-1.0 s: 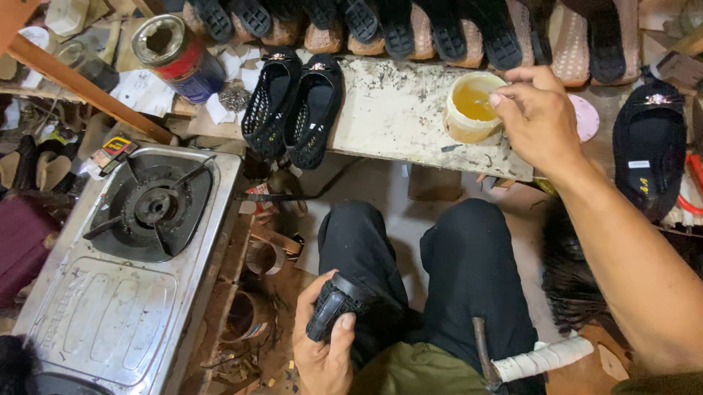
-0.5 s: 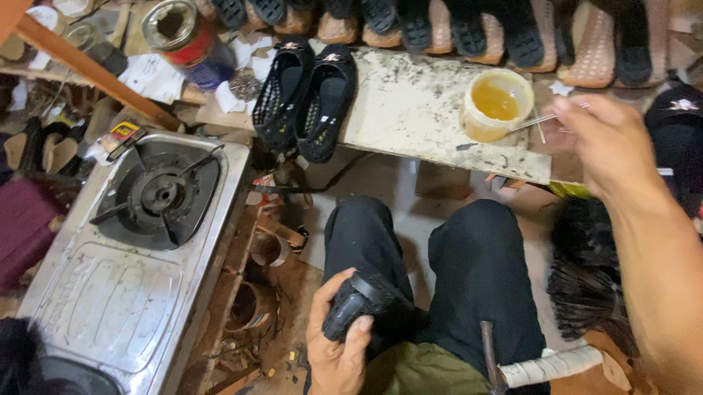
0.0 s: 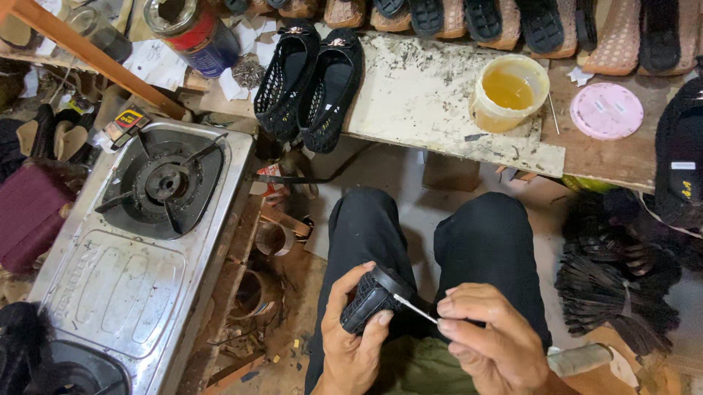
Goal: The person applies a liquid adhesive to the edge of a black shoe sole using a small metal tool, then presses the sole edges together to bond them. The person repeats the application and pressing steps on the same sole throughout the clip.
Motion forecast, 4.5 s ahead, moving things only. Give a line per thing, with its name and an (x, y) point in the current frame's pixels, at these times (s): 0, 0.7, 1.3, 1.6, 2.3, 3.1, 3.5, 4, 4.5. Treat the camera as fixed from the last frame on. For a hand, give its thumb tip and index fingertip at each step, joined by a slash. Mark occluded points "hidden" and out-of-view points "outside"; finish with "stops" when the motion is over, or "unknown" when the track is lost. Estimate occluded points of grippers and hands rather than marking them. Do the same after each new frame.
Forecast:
black flat shoe with metal ornament: (373, 298) (385, 303) (374, 291) (372, 295) (378, 292) (386, 294) (386, 296) (384, 300) (431, 300)
thin metal applicator tool: (423, 314) (427, 318) (531, 178) (521, 94) (446, 278) (419, 299) (513, 272) (462, 295) (511, 245)
left hand: (386, 310)/(373, 274) (403, 316)/(394, 290) (385, 302)/(380, 278) (384, 305)/(380, 284) (389, 303)/(382, 280) (398, 306)/(392, 285) (333, 267)/(346, 255) (325, 270)/(327, 259) (377, 337)/(369, 308)
right hand: (450, 345)/(445, 320) (463, 363)/(444, 334) (550, 177)/(541, 166) (529, 89)/(534, 84) (479, 295)/(467, 284) (441, 343)/(429, 315) (549, 318)/(535, 282) (444, 360)/(453, 312) (511, 274)/(503, 250)

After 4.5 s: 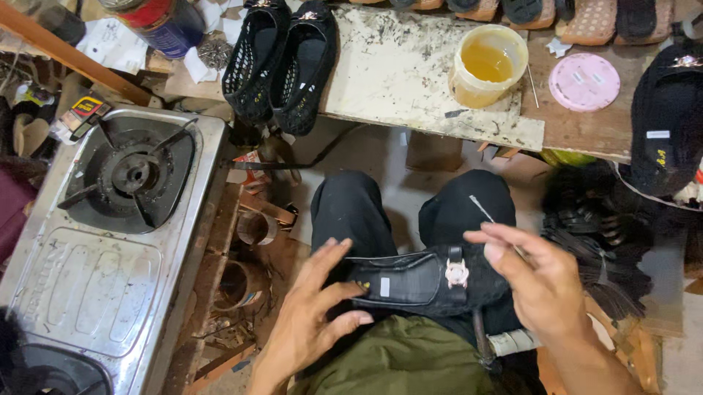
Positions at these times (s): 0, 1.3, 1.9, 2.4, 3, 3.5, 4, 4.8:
black flat shoe with metal ornament: (417, 281) (366, 264) (364, 264) (356, 263) (348, 268) (352, 268) (358, 270) (501, 200)
thin metal applicator tool: (494, 223) (427, 256) (436, 257) (423, 254) (416, 261) (422, 252) (426, 253) (569, 245)
left hand: (365, 320)/(355, 293) (385, 275)/(390, 275) (390, 290)/(394, 281) (387, 287)/(390, 271) (392, 294)/(394, 276) (379, 287)/(382, 268) (390, 288)/(392, 275) (323, 264)/(334, 237)
right hand: (495, 251)/(486, 228) (426, 296)/(417, 263) (422, 294)/(421, 262) (407, 297)/(416, 268) (413, 295)/(417, 274) (417, 294)/(414, 269) (417, 302)/(422, 270) (553, 266)/(558, 248)

